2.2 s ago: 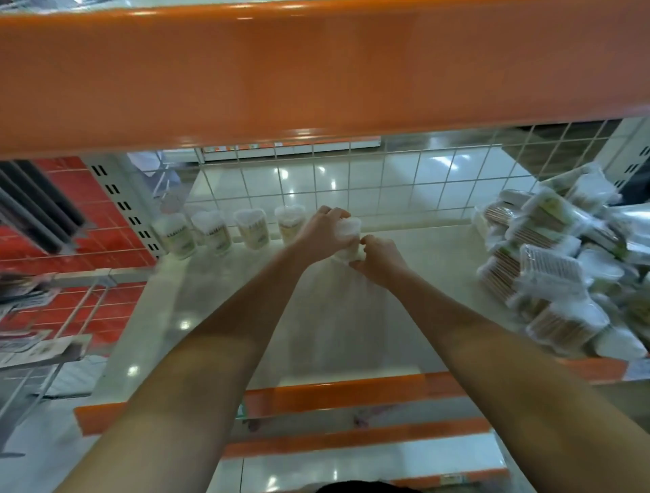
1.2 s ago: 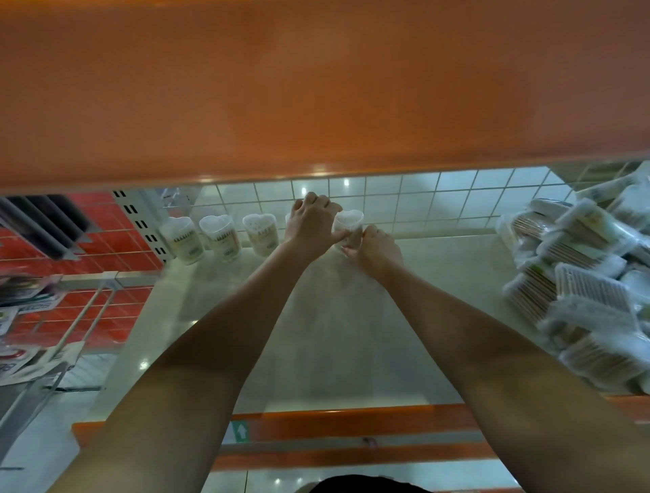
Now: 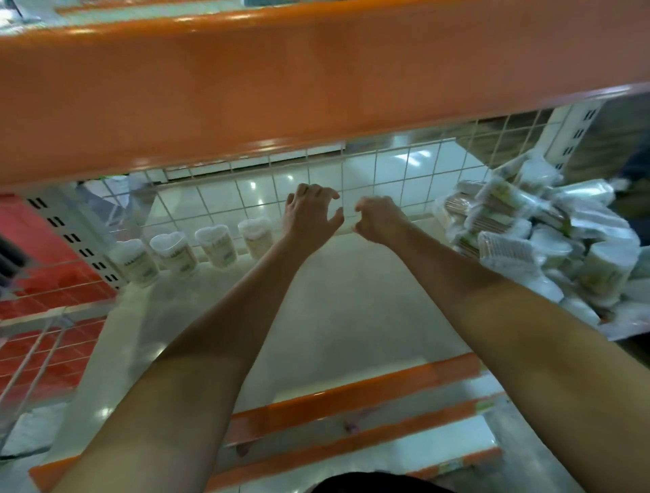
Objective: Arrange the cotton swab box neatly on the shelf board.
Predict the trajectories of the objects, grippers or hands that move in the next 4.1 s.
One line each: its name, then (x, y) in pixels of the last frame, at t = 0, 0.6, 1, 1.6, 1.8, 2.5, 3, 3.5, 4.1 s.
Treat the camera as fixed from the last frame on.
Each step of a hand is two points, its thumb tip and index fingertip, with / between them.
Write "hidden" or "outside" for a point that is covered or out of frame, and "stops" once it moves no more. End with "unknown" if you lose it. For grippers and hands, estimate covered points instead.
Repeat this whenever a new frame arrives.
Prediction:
heart-shaped cotton swab box: (606, 271) (606, 271) (606, 271) (606, 271) (614, 272) (609, 273) (602, 271) (616, 251) (521, 233)
left hand: (341, 205)/(334, 190) (454, 218)/(449, 202) (531, 231)/(526, 212) (622, 256)/(619, 232) (626, 267)/(627, 243) (621, 280)/(618, 245) (632, 263)/(615, 230) outside/(639, 210) (566, 233)/(530, 196)
right hand: (358, 219)/(361, 204) (480, 213)/(479, 196) (544, 230)/(549, 212) (630, 258)/(643, 230) (639, 270)/outside (605, 300)/(630, 278) (604, 307)/(624, 284) (622, 285)/(638, 263) (528, 273)/(550, 242)

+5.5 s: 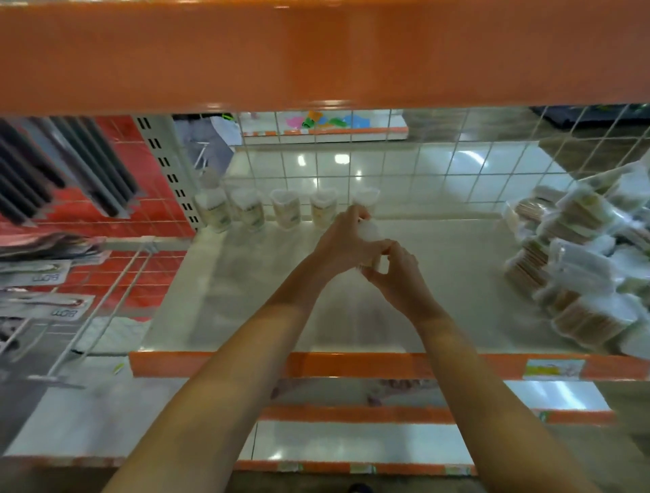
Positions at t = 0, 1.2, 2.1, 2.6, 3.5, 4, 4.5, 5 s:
heart-shaped cotton swab box: (370, 247) (216, 260) (193, 244) (198, 233) stops
left hand: (394, 241)/(369, 213) (213, 258)/(220, 233) (196, 241)/(188, 227) (203, 230)/(192, 216) (210, 236)/(196, 217) (198, 253)/(189, 239) (230, 265)/(231, 259) (326, 273)/(330, 247)
right hand: (360, 263)/(369, 246) (216, 282)/(224, 259) (190, 260)/(219, 244) (203, 255)/(226, 239) (206, 252)/(222, 235) (219, 258)/(234, 239) (247, 263)/(252, 253) (336, 277)/(346, 263)

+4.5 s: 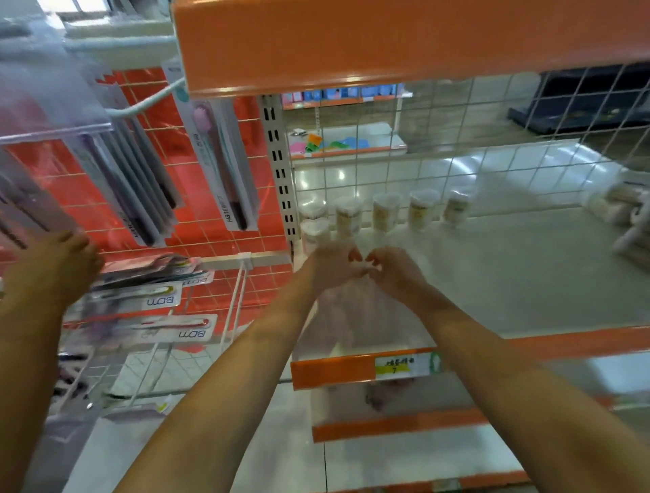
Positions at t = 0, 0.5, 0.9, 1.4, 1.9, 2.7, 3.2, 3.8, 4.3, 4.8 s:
left hand: (367, 266)/(359, 262) (465, 266)/(456, 242) (588, 280)/(575, 252) outside outside outside outside outside outside outside
right hand: (370, 265)/(368, 257) (470, 270)/(471, 256) (598, 278)/(598, 260) outside outside outside outside outside outside outside

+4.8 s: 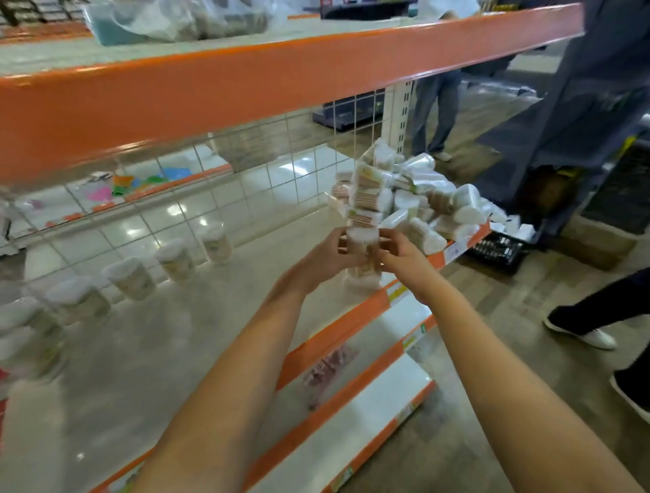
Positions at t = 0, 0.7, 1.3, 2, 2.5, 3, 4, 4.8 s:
heart-shaped cotton swab box: (363, 249) (265, 267) (200, 298) (142, 308) (139, 301) stops
left hand: (365, 261)/(356, 234) (278, 271)/(251, 247) (214, 298)/(180, 279) (159, 309)/(124, 296) (159, 302)/(130, 294) (158, 301)/(125, 292) (152, 284)/(121, 265) (298, 255)/(292, 236)
right hand: (368, 245)/(372, 232) (274, 293)/(279, 269) (205, 325)/(214, 301) (153, 328)/(165, 306) (150, 321)/(164, 297) (148, 319)/(163, 296) (171, 312)/(179, 284) (303, 252)/(301, 236)

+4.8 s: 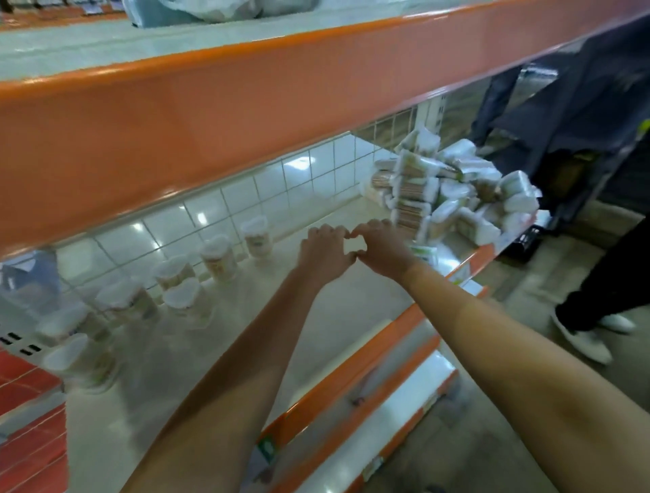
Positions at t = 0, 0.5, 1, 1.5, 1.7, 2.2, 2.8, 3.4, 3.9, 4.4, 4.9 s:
heart-shaped cotton swab box: (475, 227) (475, 227) (474, 217) (473, 207) (484, 196) (447, 207) (358, 232) (317, 251) (285, 295) (250, 320) (207, 351)
left hand: (355, 250)/(345, 229) (426, 234)/(412, 215) (458, 211)/(439, 207) (461, 220)/(446, 216) (464, 214)/(449, 212) (439, 190)/(433, 202) (361, 218)/(348, 223) (329, 244)/(298, 235) (301, 284)/(259, 278) (261, 307)/(216, 305) (221, 338)/(179, 331)
right hand: (357, 247)/(352, 229) (431, 222)/(424, 209) (468, 223)/(464, 198) (475, 221)/(482, 191) (479, 208)/(490, 182) (444, 221)/(450, 188) (355, 249)/(363, 215) (320, 273)/(317, 237) (294, 314)/(285, 286) (271, 338)/(256, 312) (240, 361)/(231, 330)

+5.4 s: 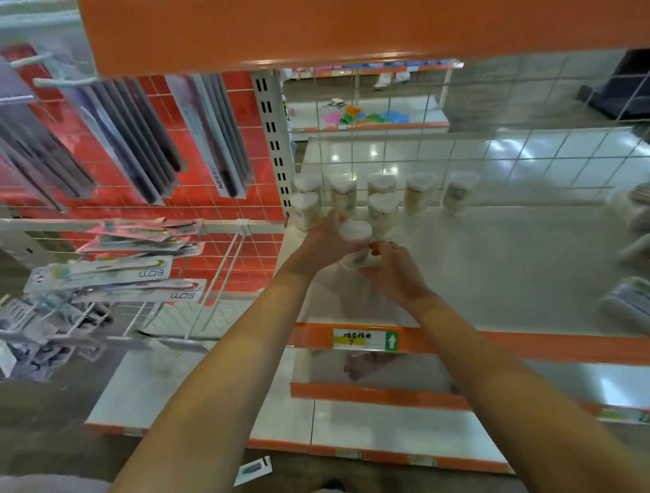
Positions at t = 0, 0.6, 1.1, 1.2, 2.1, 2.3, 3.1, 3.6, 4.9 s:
heart-shaped cotton swab box: (354, 244) (351, 240) (346, 225) (346, 222) (345, 213) (346, 213) (340, 213) stops
flat rectangular cotton swab pack with green label: (630, 302) (630, 302) (630, 302) (630, 302) (630, 302) (630, 302) (630, 302) (630, 302) (600, 288)
left hand: (366, 241)/(343, 219) (358, 237)/(346, 221) (350, 224)/(339, 197) (349, 221)/(339, 195) (348, 212)/(342, 185) (350, 216)/(343, 186) (428, 229)/(429, 202) (533, 253)/(531, 223) (629, 269)/(601, 264)
right hand: (361, 265)/(370, 247) (353, 257)/(364, 247) (340, 236)/(354, 232) (340, 235)/(355, 229) (340, 226)/(350, 229) (342, 227)/(351, 231) (424, 249)/(435, 241) (533, 258)/(540, 247) (635, 281)/(621, 270)

